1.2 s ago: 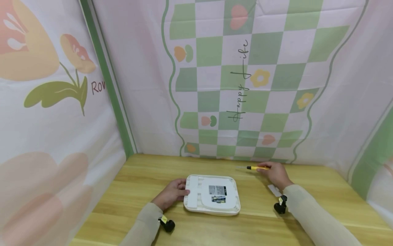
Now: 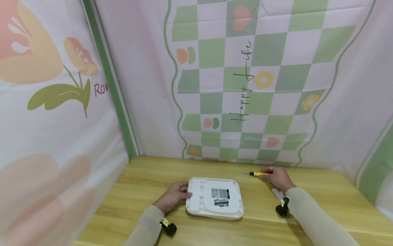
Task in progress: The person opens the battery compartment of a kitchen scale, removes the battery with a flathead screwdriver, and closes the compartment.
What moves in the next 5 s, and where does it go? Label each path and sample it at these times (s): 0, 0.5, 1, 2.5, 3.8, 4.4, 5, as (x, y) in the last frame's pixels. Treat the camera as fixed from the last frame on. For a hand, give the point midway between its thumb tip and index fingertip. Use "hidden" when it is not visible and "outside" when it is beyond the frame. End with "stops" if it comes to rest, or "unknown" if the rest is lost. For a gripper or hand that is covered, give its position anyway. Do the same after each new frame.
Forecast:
right hand: (267, 173) (267, 175) (267, 176) (263, 179) (240, 198) (235, 203) (235, 205)

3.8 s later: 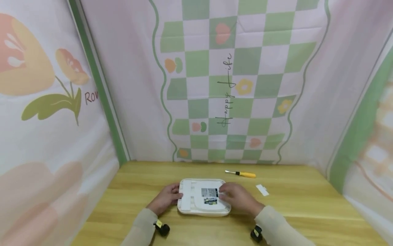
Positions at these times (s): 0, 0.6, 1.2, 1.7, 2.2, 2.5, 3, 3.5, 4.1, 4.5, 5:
right hand: (227, 194) (222, 199) (222, 201) (222, 201) (223, 199) (222, 198) (221, 197) (220, 197) (221, 198) (221, 197) (223, 195)

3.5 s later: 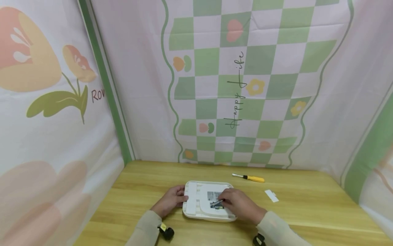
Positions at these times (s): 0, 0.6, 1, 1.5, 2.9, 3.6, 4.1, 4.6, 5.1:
small blue and silver battery: (217, 203) (216, 202) (217, 202) (220, 200) (229, 195) (234, 190) (235, 188) (239, 188) (241, 188)
right hand: (227, 202) (228, 202) (228, 202) (231, 200) (239, 195) (243, 191) (245, 189) (248, 188) (251, 188)

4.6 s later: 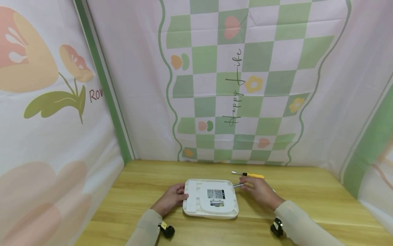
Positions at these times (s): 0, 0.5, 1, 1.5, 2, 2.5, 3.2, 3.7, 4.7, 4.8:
right hand: (248, 185) (250, 186) (252, 186) (253, 188) stops

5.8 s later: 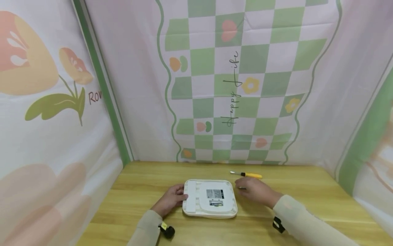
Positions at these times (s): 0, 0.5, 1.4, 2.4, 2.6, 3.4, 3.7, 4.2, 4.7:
right hand: (246, 190) (239, 193) (233, 197) (225, 205) stops

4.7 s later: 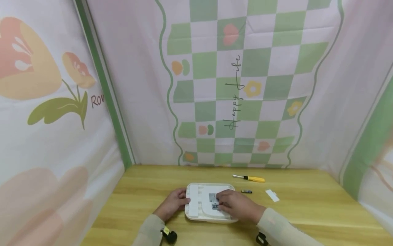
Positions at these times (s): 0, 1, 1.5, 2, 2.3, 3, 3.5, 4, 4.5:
small blue and silver battery: (218, 206) (226, 204) (231, 205) (234, 205) (236, 204) (240, 202) (244, 200) (248, 199) (250, 196)
right hand: (227, 207) (236, 206) (241, 205) (243, 205) (245, 204) (248, 204) (253, 202) (256, 200) (259, 197)

